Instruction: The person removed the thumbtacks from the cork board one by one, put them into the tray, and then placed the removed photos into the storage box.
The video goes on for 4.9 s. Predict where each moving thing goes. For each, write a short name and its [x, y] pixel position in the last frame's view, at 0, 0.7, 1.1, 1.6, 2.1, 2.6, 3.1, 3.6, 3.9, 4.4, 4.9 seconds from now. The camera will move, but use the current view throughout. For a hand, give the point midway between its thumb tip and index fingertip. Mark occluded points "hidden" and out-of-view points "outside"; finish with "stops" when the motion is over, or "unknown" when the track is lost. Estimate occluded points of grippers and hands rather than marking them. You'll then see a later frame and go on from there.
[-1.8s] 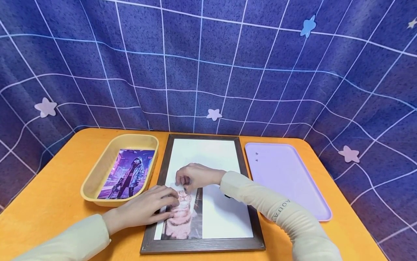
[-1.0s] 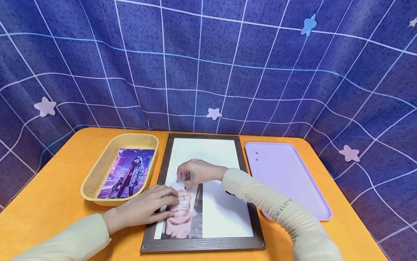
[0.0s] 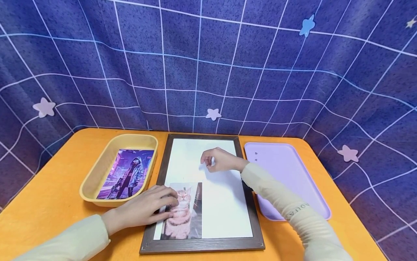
small metal thumbtack: [207, 165] [230, 155] [240, 152] [254, 154] [260, 157] [260, 157] [260, 158] hidden hidden hidden [260, 158]
right hand: [201, 165] [224, 155] [234, 153] [248, 154] [255, 155] [256, 156] [254, 154] [248, 149] [237, 150] [220, 158] [206, 169]

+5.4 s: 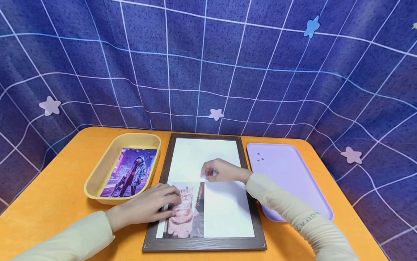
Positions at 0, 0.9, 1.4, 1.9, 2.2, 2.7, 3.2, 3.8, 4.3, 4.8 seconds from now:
left hand: [174, 209] [174, 209] [174, 208] [174, 207] [172, 199] [165, 184] [147, 164] [119, 154] [100, 152] [95, 158]
right hand: [201, 177] [196, 183] stops

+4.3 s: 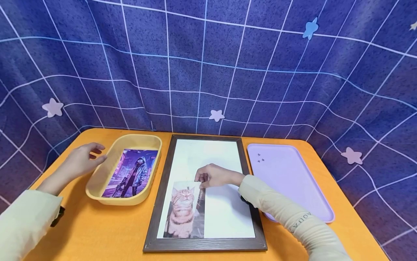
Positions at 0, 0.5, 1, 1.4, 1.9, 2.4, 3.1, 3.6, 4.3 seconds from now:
cat photo: [186, 209] [187, 208] [187, 207] [186, 205] [186, 197] [185, 186] [174, 173] [156, 168] [141, 159]
left hand: [101, 153] [97, 159] [98, 161] stops
right hand: [194, 185] [195, 184] [194, 183] [194, 180] [195, 173] [195, 163] [183, 151] [167, 145] [154, 138]

